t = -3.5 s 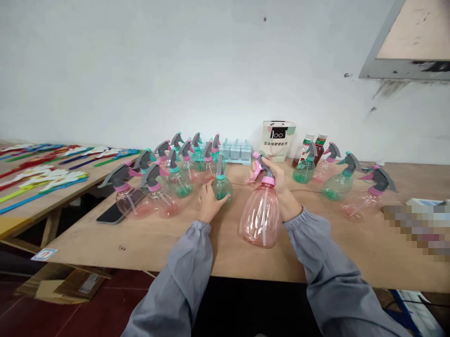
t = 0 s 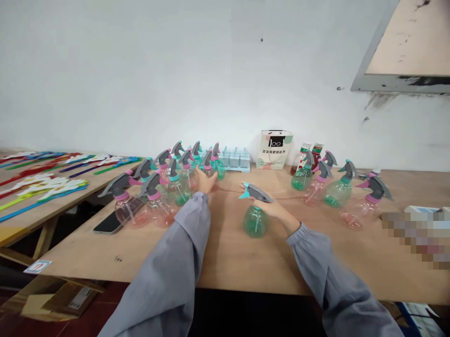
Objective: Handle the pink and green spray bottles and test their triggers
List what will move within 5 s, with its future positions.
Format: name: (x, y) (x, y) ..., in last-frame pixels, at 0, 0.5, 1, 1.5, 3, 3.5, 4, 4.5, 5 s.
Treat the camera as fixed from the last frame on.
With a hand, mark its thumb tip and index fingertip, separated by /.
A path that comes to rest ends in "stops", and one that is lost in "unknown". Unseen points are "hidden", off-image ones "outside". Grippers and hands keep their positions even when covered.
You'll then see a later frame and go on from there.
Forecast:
green spray bottle with teal collar: (255, 216) (255, 216) (251, 210) (254, 214) (255, 215) (297, 208) (333, 207) stops
pink spray bottle: (209, 175) (218, 200) (219, 204) (220, 205) (219, 205) (220, 206) (220, 204) (233, 208) (248, 214)
left hand: (216, 173)/(202, 163) (224, 201)/(213, 193) (226, 206)/(218, 193) stops
right hand: (249, 204)/(241, 192) (245, 202)/(240, 192) (252, 175)/(246, 173) (254, 180)/(251, 178) (249, 178)/(247, 182) (299, 180)/(301, 181) (337, 185)/(345, 185) (283, 203)/(299, 185) (242, 191)/(238, 184)

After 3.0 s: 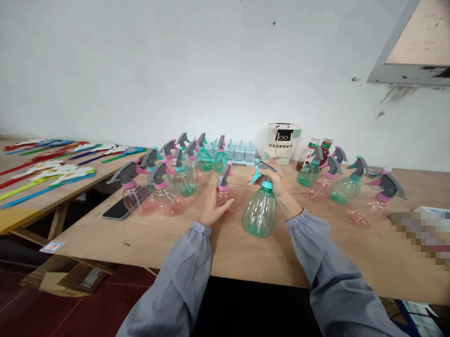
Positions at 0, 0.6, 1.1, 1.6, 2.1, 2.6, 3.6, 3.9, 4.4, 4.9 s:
green spray bottle with teal collar: (260, 208) (303, 203) (341, 204) stops
pink spray bottle: (224, 197) (225, 197) (225, 196) (238, 200) (254, 206) (252, 203) (250, 216) (252, 213) (252, 213) (250, 209)
green spray bottle with pink collar: (221, 158) (221, 158) (221, 158) (221, 158) (221, 158) (222, 158) (214, 202) stops
right hand: (257, 169)/(254, 174) (308, 174)/(309, 176) (347, 180)/(355, 181) (290, 196)/(308, 179) (248, 183)/(244, 176) (245, 182)/(242, 179) (253, 186)/(249, 183) (258, 183)/(252, 181) (257, 185)/(250, 182) (256, 181)/(250, 176)

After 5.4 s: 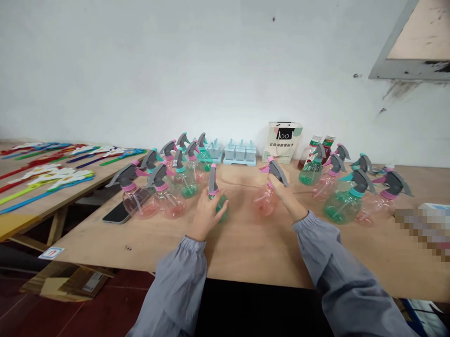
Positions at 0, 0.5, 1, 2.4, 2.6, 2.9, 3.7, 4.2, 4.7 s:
pink spray bottle: (266, 197) (279, 182) (292, 170) (295, 167) stops
green spray bottle with pink collar: (217, 202) (217, 202) (217, 203) (251, 207) (251, 209) (254, 208) (252, 212) stops
pink spray bottle: (167, 198) (167, 198) (167, 198) (167, 198) (165, 198) (201, 204) (210, 203) stops
left hand: (225, 201)/(225, 190) (225, 201)/(226, 189) (225, 201)/(225, 190) (182, 195)/(155, 183) (181, 190)/(154, 181) (209, 194)/(194, 184) (214, 196)/(208, 192) stops
right hand: (267, 175)/(264, 173) (271, 179)/(282, 168) (283, 174)/(301, 168) (241, 193)/(239, 184) (246, 189)/(243, 182) (251, 187)/(242, 176) (252, 190)/(244, 181) (254, 189)/(248, 187) (252, 188)/(252, 188)

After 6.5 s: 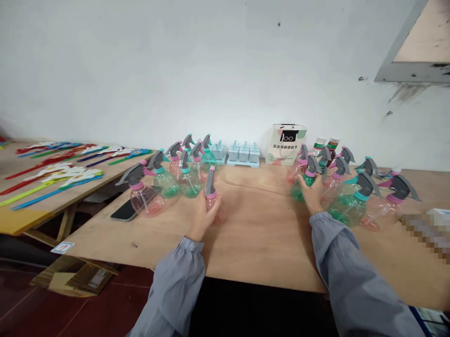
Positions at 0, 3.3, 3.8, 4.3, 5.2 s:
pink spray bottle: (214, 204) (247, 214) (248, 212) (254, 210) (316, 202)
green spray bottle with teal collar: (189, 180) hidden (212, 197) stops
right hand: (298, 176)/(311, 173) (244, 193)/(247, 191) (245, 190)/(250, 189) (252, 188)/(253, 187) (320, 187)/(349, 178)

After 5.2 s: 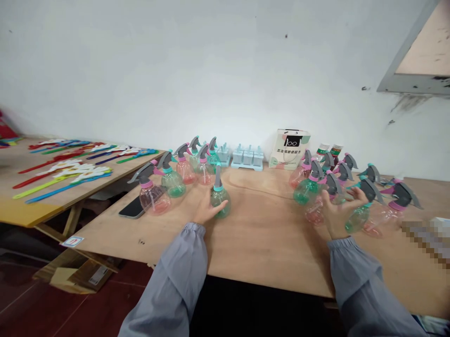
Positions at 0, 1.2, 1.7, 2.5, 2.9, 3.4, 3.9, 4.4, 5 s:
green spray bottle with teal collar: (220, 198) (256, 208) (264, 210) (256, 209) (254, 210) (255, 207) (272, 193) (278, 179) (281, 174)
pink spray bottle: (205, 168) hidden (217, 197) stops
right hand: (324, 192)/(352, 184) (247, 183)/(245, 184) (259, 188)/(253, 182) (255, 185)/(247, 181) (254, 186)/(248, 183) (256, 184)/(250, 179) (271, 175)/(272, 178) (268, 181)/(285, 174) (272, 175)/(293, 174)

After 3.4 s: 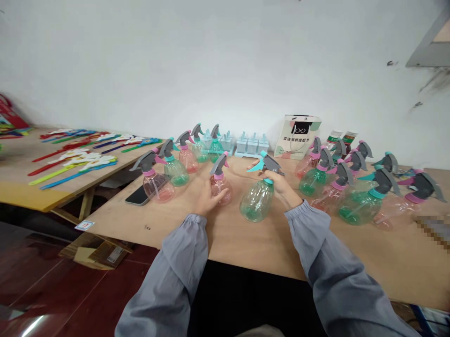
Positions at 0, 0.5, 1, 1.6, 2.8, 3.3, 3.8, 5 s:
green spray bottle with teal collar: (258, 197) (277, 183) (284, 169) (288, 163) stops
pink spray bottle: (221, 187) (222, 187) (221, 187) (221, 187) (251, 198) (249, 191) (253, 197) (254, 203)
green spray bottle with teal collar: (216, 147) (216, 147) (216, 147) (216, 147) (216, 148) (214, 154) (215, 183) (215, 186)
left hand: (227, 188)/(218, 174) (227, 188)/(218, 174) (226, 188)/(217, 174) (227, 189)/(218, 175) (223, 150)/(222, 142) (221, 154)/(219, 144) (223, 183)/(220, 171) (224, 186)/(220, 176)
right hand: (260, 172)/(253, 168) (276, 164)/(277, 167) (273, 171)/(291, 163) (278, 165)/(300, 163) (245, 189)/(241, 177) (250, 165)/(246, 166) (255, 170)/(253, 166) (258, 174)/(256, 170)

